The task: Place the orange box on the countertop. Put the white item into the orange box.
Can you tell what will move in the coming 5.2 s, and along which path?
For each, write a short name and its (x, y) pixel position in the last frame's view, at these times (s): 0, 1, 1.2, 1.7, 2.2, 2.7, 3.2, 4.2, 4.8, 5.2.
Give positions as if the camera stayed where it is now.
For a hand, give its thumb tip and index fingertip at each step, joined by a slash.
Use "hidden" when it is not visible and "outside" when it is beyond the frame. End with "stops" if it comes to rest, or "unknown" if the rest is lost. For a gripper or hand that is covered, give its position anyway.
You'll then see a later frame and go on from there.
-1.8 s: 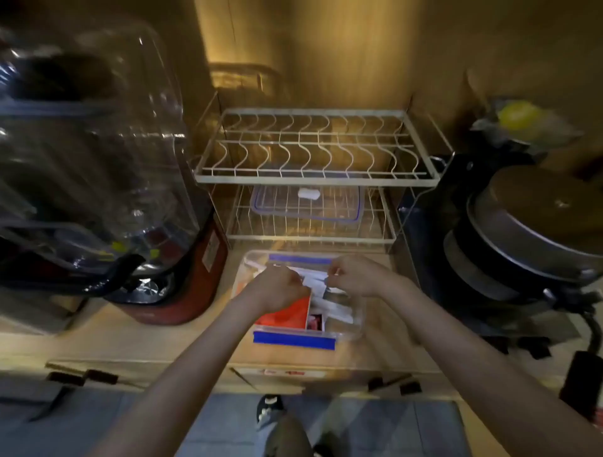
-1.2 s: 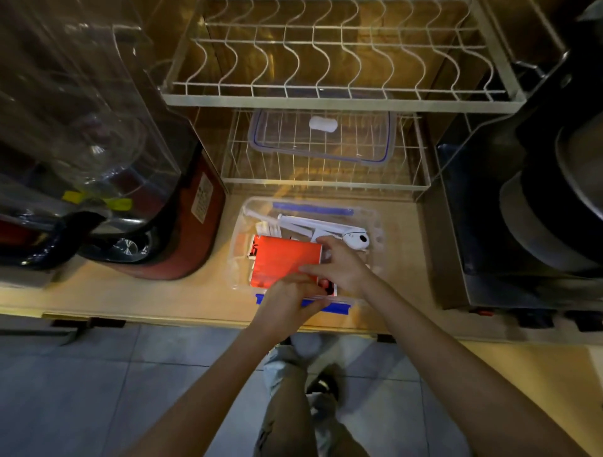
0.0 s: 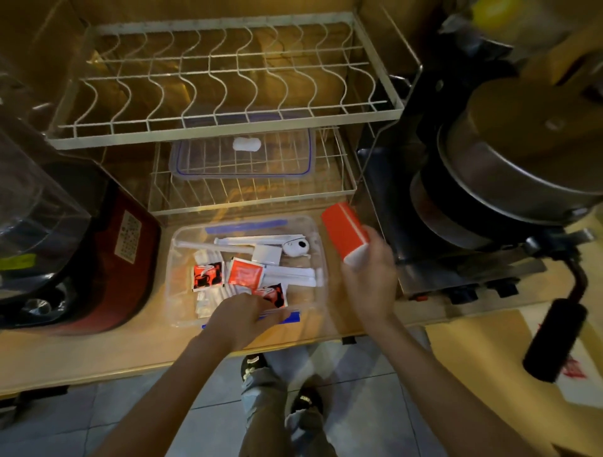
orange cardboard box: (346, 233) (339, 247) stops
white square charger block: (267, 254) (267, 254) (267, 254) (267, 254) (266, 255) (283, 226) (346, 225) (339, 230) stops
white oval device with black dot: (295, 248) (295, 248) (295, 248) (305, 237) (317, 225) (329, 212) (348, 255) stops
bunch of red and black sachets: (244, 277) (244, 277) (244, 277) (244, 277) (244, 277) (244, 277) (244, 277) (233, 266) (238, 281) (248, 266)
left hand: (289, 314)/(267, 317) (288, 315)/(259, 326) (283, 300)/(263, 324) (259, 264)/(264, 240) (263, 265)/(270, 243) (290, 236)/(286, 215) (352, 229)/(350, 212) (241, 275)/(252, 256) (236, 279)/(244, 273) (229, 271)/(239, 260)
right hand: (334, 253)/(364, 224) (347, 251)/(337, 234) (357, 223)/(350, 214) (282, 255)/(285, 223) (286, 262)/(284, 230) (315, 218)/(330, 200) (337, 259)/(350, 237) (260, 285)/(258, 270) (268, 291)/(265, 285) (273, 271)/(270, 268)

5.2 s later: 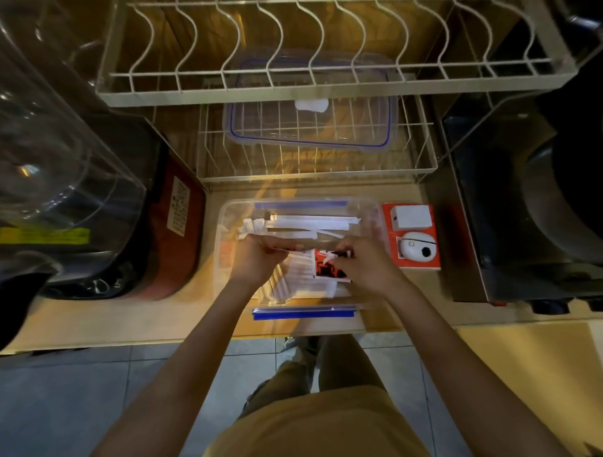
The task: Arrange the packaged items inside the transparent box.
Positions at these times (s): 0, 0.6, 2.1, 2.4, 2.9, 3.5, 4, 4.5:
bunch of red and black sachets: (327, 265) (295, 253) (303, 255) (307, 265) (306, 255) (307, 258) (308, 260) (373, 224)
left hand: (284, 252)/(294, 241) (292, 261)/(290, 243) (277, 256)/(299, 251) (296, 256)/(312, 248) (299, 259)/(304, 240) (305, 266)/(310, 245) (300, 264)/(310, 251) (339, 265)/(345, 243)
right hand: (333, 257)/(327, 252) (303, 255)/(303, 249) (320, 254)/(309, 246) (312, 248)/(295, 242) (314, 259)/(298, 240) (315, 266)/(307, 248) (311, 265)/(304, 250) (372, 230)/(369, 225)

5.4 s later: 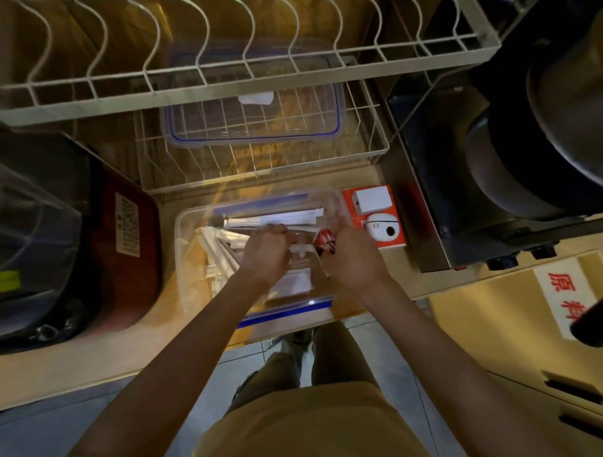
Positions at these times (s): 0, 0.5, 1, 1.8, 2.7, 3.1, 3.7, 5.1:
bunch of red and black sachets: (326, 241) (315, 251) (312, 252) (329, 267) (336, 267) (336, 268) (336, 265) hidden
left hand: (288, 247)/(300, 235) (275, 254)/(289, 242) (253, 257)/(268, 234) (320, 264)/(323, 240) (317, 256)/(318, 246) (317, 259)/(315, 248) (328, 265)/(323, 247) (323, 273)/(324, 260)
right hand: (317, 250)/(318, 239) (316, 259)/(314, 256) (314, 265)/(315, 258) (345, 232)/(335, 235) (356, 231)/(347, 227) (355, 231)/(346, 229) (353, 230)/(342, 229) (320, 260)/(317, 244)

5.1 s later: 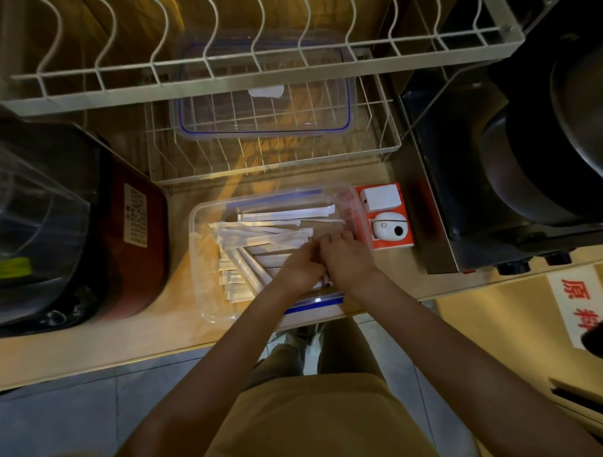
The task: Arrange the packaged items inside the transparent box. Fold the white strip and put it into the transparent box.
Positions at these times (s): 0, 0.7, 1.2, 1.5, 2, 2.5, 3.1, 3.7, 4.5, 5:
bundle of white paper-wrapped straws: (266, 250) (274, 252) (280, 250) (276, 244) (274, 239) (259, 202) (263, 216) (271, 224) (282, 218) (288, 209)
left hand: (327, 271)/(329, 257) (244, 281)/(263, 222) (266, 270)/(276, 217) (272, 246)/(278, 218) (265, 238)/(274, 225) (275, 228)/(268, 209) (286, 233)/(280, 219) (280, 240)/(275, 217) (301, 245)/(291, 213) (303, 241)/(292, 205)
right hand: (325, 258)/(322, 241) (299, 244)/(297, 206) (302, 241)/(291, 213) (327, 216)/(314, 204) (326, 258)/(321, 262) (325, 253)/(319, 236) (305, 255)/(298, 240) (248, 241)/(255, 193) (256, 222)/(259, 211) (259, 218)/(261, 204)

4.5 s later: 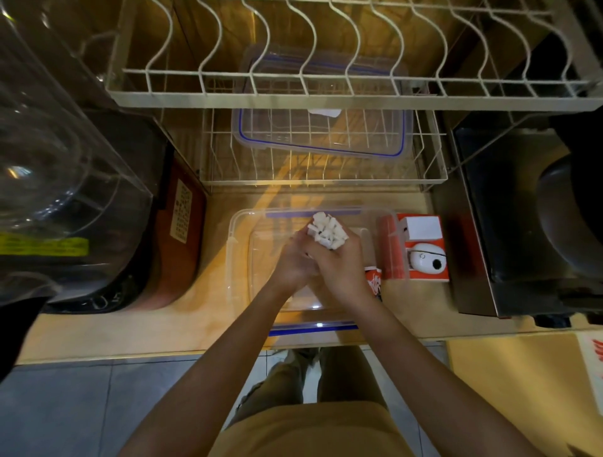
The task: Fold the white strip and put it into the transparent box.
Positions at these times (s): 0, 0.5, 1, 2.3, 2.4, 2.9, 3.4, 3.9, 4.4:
bunch of red and black sachets: (373, 282) (373, 282) (373, 282) (373, 282) (373, 282) (373, 282) (373, 282) (373, 282) (383, 296)
bundle of white paper-wrapped straws: (324, 235) (332, 227) (338, 230) (297, 285) (299, 285) (301, 287) (304, 289) (302, 288) (297, 285)
left hand: (336, 264)/(329, 230) (340, 260)/(332, 222) (344, 266)/(337, 219) (295, 293)/(295, 284) (294, 291)/(296, 283) (296, 284)/(294, 273) (301, 286)/(296, 270) (299, 287)/(292, 274) (354, 276)/(353, 274)
right hand: (299, 235)/(304, 224) (304, 231)/(308, 218) (308, 233)/(318, 219) (295, 316)/(283, 288) (300, 317)/(286, 284) (317, 274)/(301, 268) (346, 268)/(342, 277) (340, 253)/(339, 282) (397, 260)/(387, 251)

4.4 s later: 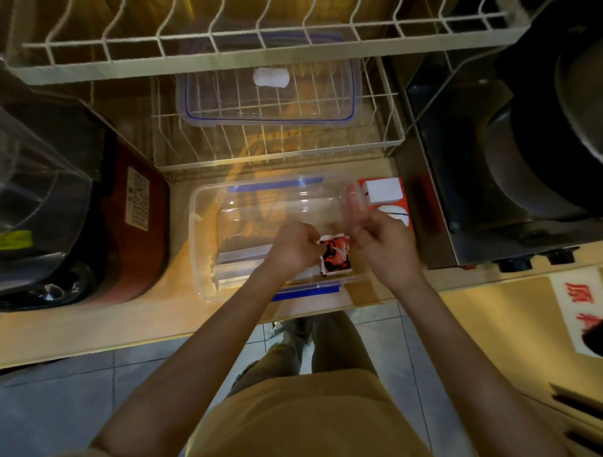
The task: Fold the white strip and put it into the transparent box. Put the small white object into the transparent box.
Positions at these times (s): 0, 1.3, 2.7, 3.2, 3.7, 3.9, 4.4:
white square charger block: (383, 189) (383, 189) (324, 203) (307, 221) (299, 218) (295, 216) (300, 214)
white oval device with black dot: (394, 216) (394, 216) (388, 187) (326, 199) (320, 202) (320, 201) (327, 203)
bunch of red and black sachets: (334, 254) (349, 251) (327, 260) (327, 260) (327, 260) (327, 260) hidden
left hand: (320, 245)/(320, 243) (352, 251)/(346, 231) (313, 213)/(331, 195) (300, 222)/(309, 215) (285, 223)/(297, 202) (293, 225)/(284, 205) (297, 217)/(292, 194)
right hand: (355, 222)/(346, 215) (386, 226)/(379, 219) (372, 191)/(394, 171) (324, 207)/(330, 177) (310, 206)/(330, 191) (313, 205)/(330, 188) (313, 227)/(322, 207)

